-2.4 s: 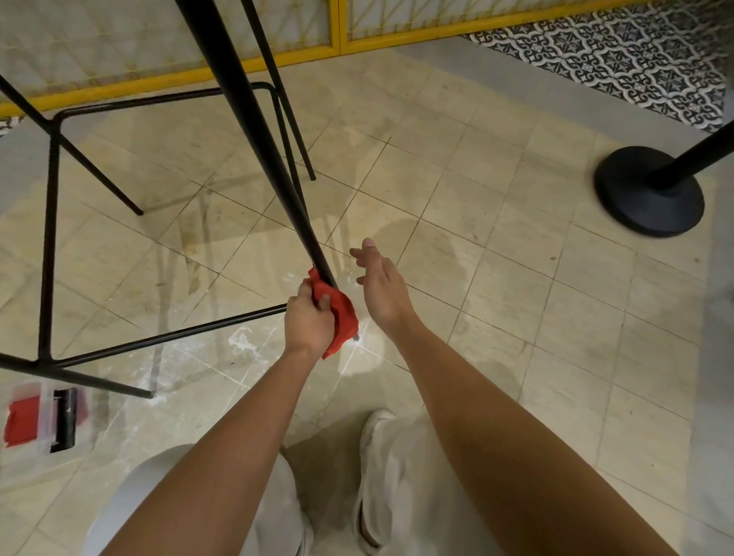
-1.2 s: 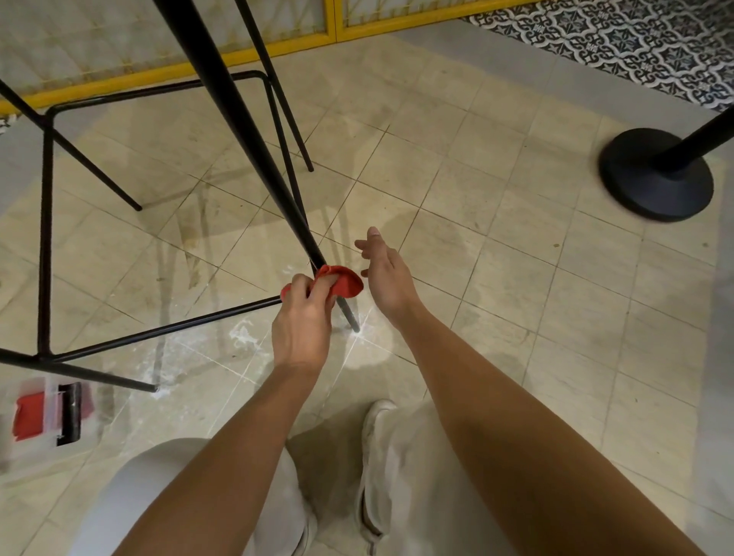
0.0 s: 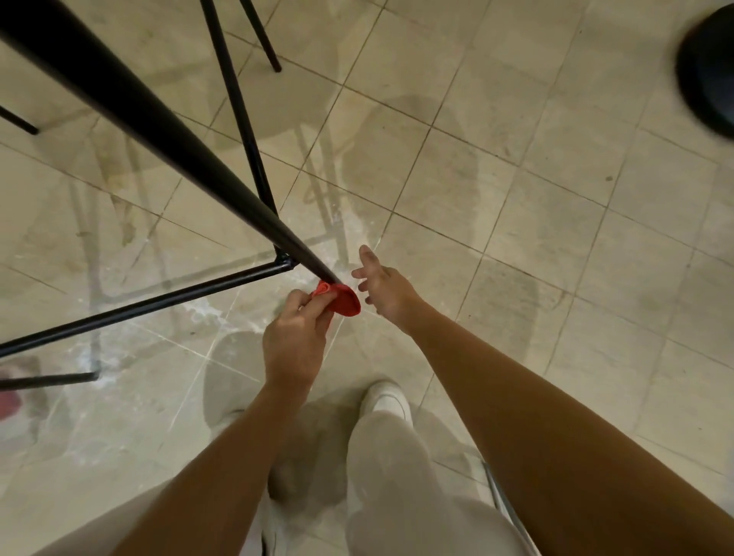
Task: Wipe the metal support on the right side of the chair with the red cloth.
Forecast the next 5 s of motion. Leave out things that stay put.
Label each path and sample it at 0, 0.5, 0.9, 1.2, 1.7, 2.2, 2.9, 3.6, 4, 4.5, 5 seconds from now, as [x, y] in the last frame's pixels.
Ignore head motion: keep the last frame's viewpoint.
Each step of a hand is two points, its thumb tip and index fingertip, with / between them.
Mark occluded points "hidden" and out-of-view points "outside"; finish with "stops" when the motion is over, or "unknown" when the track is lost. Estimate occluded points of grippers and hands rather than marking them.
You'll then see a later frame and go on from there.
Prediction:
red cloth: [342, 299] [337, 306] [334, 294] [341, 304] [350, 312] [375, 303] [338, 308] [341, 315] [348, 314] [349, 309] [334, 300]
left hand: [332, 307]/[328, 289] [294, 288]/[301, 270] [297, 267]/[308, 249] [307, 274]/[323, 265] [323, 289]/[324, 282] [379, 339]/[337, 294] [314, 295]/[300, 275] [307, 276]/[308, 266] [309, 277]/[313, 268] [311, 275]/[316, 268] [288, 267]/[305, 257]
right hand: [361, 244]/[347, 275] [375, 236]/[354, 265] [367, 243]/[348, 268] [365, 261]/[353, 291] [367, 265]/[362, 292] [360, 306]/[376, 296] [339, 266]/[341, 263] [342, 284]/[343, 278] [362, 287]/[348, 282] [352, 280]/[333, 274] [332, 260]/[316, 252]

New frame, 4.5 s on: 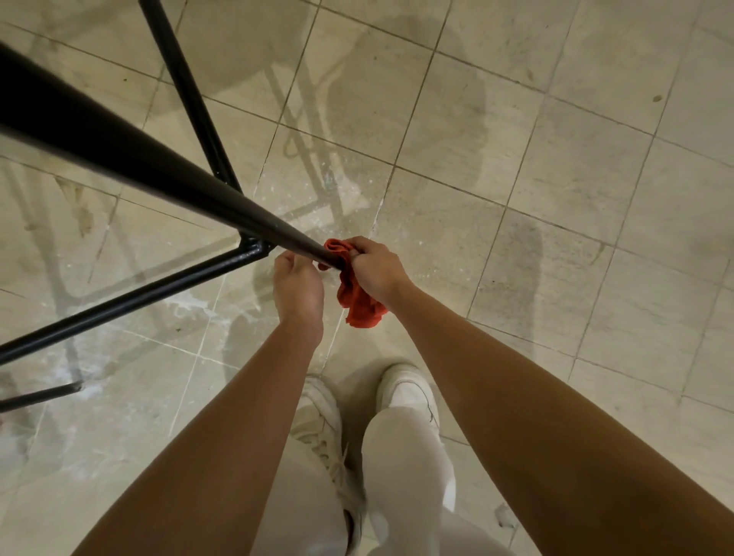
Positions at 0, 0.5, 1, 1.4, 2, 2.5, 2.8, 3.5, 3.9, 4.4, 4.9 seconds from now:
red cloth: [354, 289] [333, 286] [305, 278] [327, 287] [309, 378] [135, 343] [116, 256] [226, 211] [233, 252] [220, 207] [247, 208]
left hand: [303, 253]/[309, 244] [267, 249]/[290, 233] [239, 272]/[264, 260] [251, 275]/[280, 276] [217, 319]/[242, 289] [202, 352]/outside [68, 247]/[5, 134] [211, 135]/[198, 157] [215, 238]/[193, 179] [170, 99]/[182, 150] [204, 190]/[199, 172]
right hand: [354, 254]/[330, 248] [324, 234]/[302, 225] [306, 214]/[285, 206] [294, 223]/[294, 199] [253, 363]/[248, 273] [174, 316]/[187, 270] [244, 246]/[237, 224] [260, 244]/[297, 166] [292, 302]/[302, 177] [287, 282]/[295, 166] [371, 259]/[362, 159]

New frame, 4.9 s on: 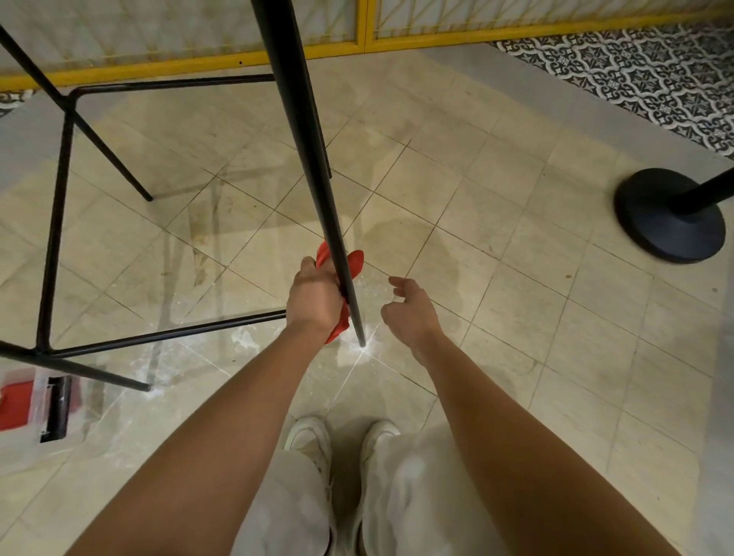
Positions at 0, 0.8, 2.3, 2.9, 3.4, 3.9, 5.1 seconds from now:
red cloth: [342, 287] [269, 297] [372, 340] [358, 351] [362, 354] [360, 346] [348, 314]
left hand: [331, 277]/[325, 269] [264, 291]/[270, 285] [376, 361]/[366, 338] [347, 334]/[344, 324] [350, 332]/[350, 319] [346, 327]/[353, 315] [308, 310]/[319, 312]
right hand: [390, 314]/[392, 278] [369, 311]/[365, 269] [369, 334]/[389, 330] [375, 335]/[365, 331] [372, 344]/[365, 334] [370, 332]/[361, 323] [361, 288]/[364, 281]

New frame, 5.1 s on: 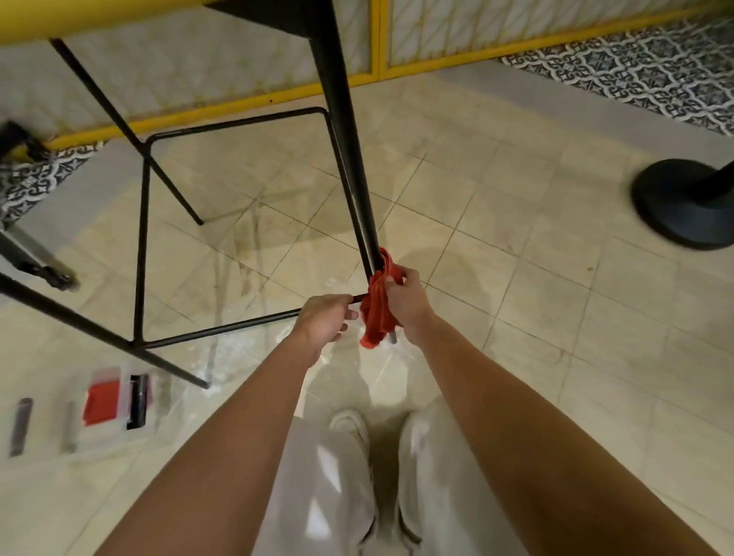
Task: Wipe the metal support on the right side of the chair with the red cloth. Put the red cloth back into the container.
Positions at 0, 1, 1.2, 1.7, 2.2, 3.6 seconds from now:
red cloth: [380, 302] [115, 348] [13, 385] outside outside [93, 403]
left hand: [347, 298]/[356, 301] [66, 326]/[90, 316] outside outside outside [87, 414]/[89, 399]
right hand: [390, 278]/[392, 272] [84, 376]/[98, 310] outside outside [1, 422]/outside [107, 407]/[108, 400]

